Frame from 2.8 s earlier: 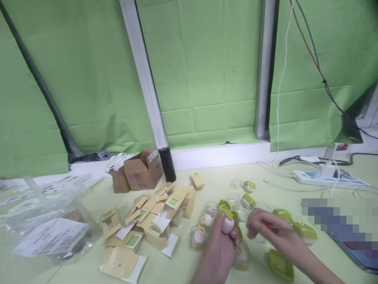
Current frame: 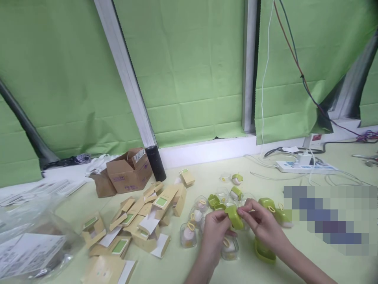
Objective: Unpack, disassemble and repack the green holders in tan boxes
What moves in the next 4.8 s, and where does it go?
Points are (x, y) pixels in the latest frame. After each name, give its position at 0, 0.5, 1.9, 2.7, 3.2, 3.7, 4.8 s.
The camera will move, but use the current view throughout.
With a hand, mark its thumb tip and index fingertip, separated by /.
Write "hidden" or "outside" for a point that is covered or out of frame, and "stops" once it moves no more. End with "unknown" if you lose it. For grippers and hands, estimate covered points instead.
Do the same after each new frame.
green holder lid: (234, 217) (251, 209) (275, 240) stops
green holder lid: (282, 215) hidden (287, 206) (215, 216) (214, 213) (213, 213) (234, 214)
left hand: (240, 214)/(241, 215) (251, 206)/(249, 207) (249, 227)/(250, 218) (221, 217)/(220, 216) (213, 211)/(218, 215) (214, 211)/(217, 216) (240, 235)/(225, 200)
right hand: (239, 211)/(242, 218) (251, 206)/(246, 199) (275, 208)/(273, 201) (245, 209)/(231, 208) (234, 231)/(230, 236) (236, 231)/(227, 231) (233, 213)/(233, 212)

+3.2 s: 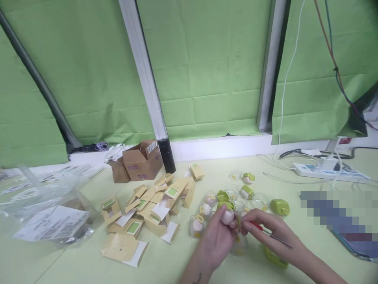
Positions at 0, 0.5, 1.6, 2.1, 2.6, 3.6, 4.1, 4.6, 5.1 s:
green holder lid: (225, 207) (225, 207) (248, 211) (251, 188) (241, 192) (236, 215) (298, 216) (308, 236) (308, 236)
green holder lid: (279, 207) (279, 207) (279, 207) (279, 207) (279, 207) (279, 207) (279, 207) (279, 207) (251, 219)
pale egg-shaped sponge: (227, 217) (226, 217) hidden (240, 197) hidden hidden hidden (239, 201) (239, 201)
left hand: (224, 205)/(229, 209) (225, 205)/(227, 211) (252, 232)/(236, 196) (247, 203)/(241, 189) (238, 195)/(238, 192) (241, 213)/(244, 214) (243, 198)/(245, 196) (225, 203)/(229, 197) (237, 207)/(243, 206)
right hand: (247, 227)/(242, 231) (248, 228)/(239, 226) (246, 210)/(245, 209) (245, 185)/(250, 191) (240, 199)/(238, 186) (238, 226)/(230, 208) (290, 217)/(294, 210) (286, 212)/(289, 203) (266, 228)/(245, 203)

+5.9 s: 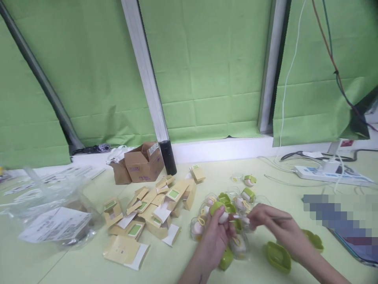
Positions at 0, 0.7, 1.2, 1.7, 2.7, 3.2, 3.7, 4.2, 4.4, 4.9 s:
green holder lid: (217, 209) (226, 211) (230, 211) (250, 200) (245, 210) (246, 217) (294, 193) (286, 215) stops
green holder lid: (249, 194) (249, 194) (249, 194) (249, 194) (249, 194) (249, 194) (250, 187) (250, 180) (251, 177) (224, 206)
small red screwdriver: (260, 219) (249, 234) (252, 233) hidden hidden hidden hidden hidden (308, 197) (253, 225)
pale egg-shaped sponge: (223, 217) (229, 222) (232, 223) (247, 211) hidden hidden (263, 202) stops
left hand: (224, 207)/(226, 212) (228, 211)/(232, 215) (234, 214)/(237, 213) (257, 219)/(241, 188) (249, 209)/(252, 210) (251, 215)/(253, 217) (267, 192)/(264, 193) (257, 178)/(255, 175) (257, 180)/(251, 175) (222, 202)/(228, 208)
right hand: (256, 212)/(248, 218) (251, 236)/(246, 243) (250, 237)/(238, 231) (261, 197)/(254, 187) (248, 204)/(251, 210) (250, 210)/(251, 220) (288, 198)/(287, 186) (284, 202)/(280, 196) (302, 181)/(282, 184) (244, 225)/(240, 228)

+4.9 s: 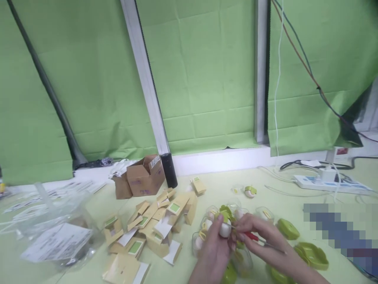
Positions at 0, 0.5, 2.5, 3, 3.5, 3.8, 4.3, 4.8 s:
green holder lid: (224, 218) (227, 226) hidden (239, 223) (240, 234) (245, 231) (283, 208) (279, 214)
small red screwdriver: (252, 237) (254, 253) hidden hidden hidden hidden hidden hidden
pale egg-shaped sponge: (225, 229) (231, 241) hidden (234, 203) stops
left hand: (222, 214)/(228, 220) (230, 229)/(233, 231) (247, 204)/(245, 203) (238, 222)/(242, 219) (245, 231)/(246, 233) (250, 232)/(248, 234) (234, 195)/(231, 191) (235, 208)/(232, 198)
right hand: (242, 237)/(240, 240) (246, 252)/(241, 248) unknown

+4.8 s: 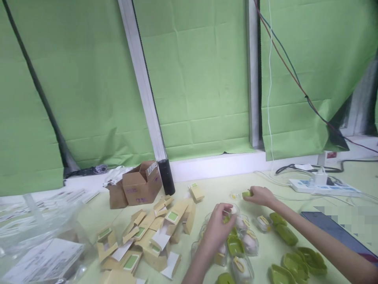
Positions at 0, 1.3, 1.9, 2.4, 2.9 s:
green holder lid: (247, 194) outside (203, 231) (210, 243) (204, 263)
small red screwdriver: hidden hidden (238, 237) (231, 254) (249, 279)
pale egg-shaped sponge: hidden outside (210, 241) (213, 259) (212, 280)
left hand: (234, 215)/(232, 205) outside (211, 232)/(212, 233) (214, 255)/(214, 251) (216, 282)/(207, 253)
right hand: (244, 196)/(245, 194) outside/(199, 278) (233, 240)/(230, 242) (236, 269)/(221, 258) (240, 275)/(224, 275)

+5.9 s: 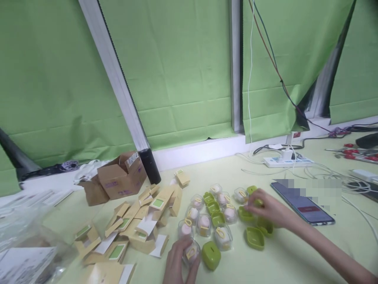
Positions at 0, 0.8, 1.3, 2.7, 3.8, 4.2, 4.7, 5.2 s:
green slotted holder lid: (211, 255) (211, 255) (202, 215) (209, 230) (212, 235) (221, 237) (237, 211) (230, 232)
clear holder cup with sponge: (223, 237) (223, 237) (223, 237) hidden hidden hidden (225, 237) (216, 236)
yellow loop strap: (220, 233) (220, 233) (225, 231) hidden (215, 231) (209, 238) (231, 212) hidden
left hand: (195, 257)/(192, 243) (204, 244)/(207, 232) (192, 211)/(202, 210) (205, 223)/(212, 230) (212, 242)/(207, 239) (215, 241)/(207, 239) (231, 249)/(230, 226) (205, 223)/(214, 218)
right hand: (246, 203)/(250, 206) (233, 241)/(221, 230) (228, 236)/(229, 236) (214, 231)/(211, 236) (215, 234)/(216, 229) (218, 250)/(211, 229) (235, 212)/(228, 206) (225, 253)/(210, 225)

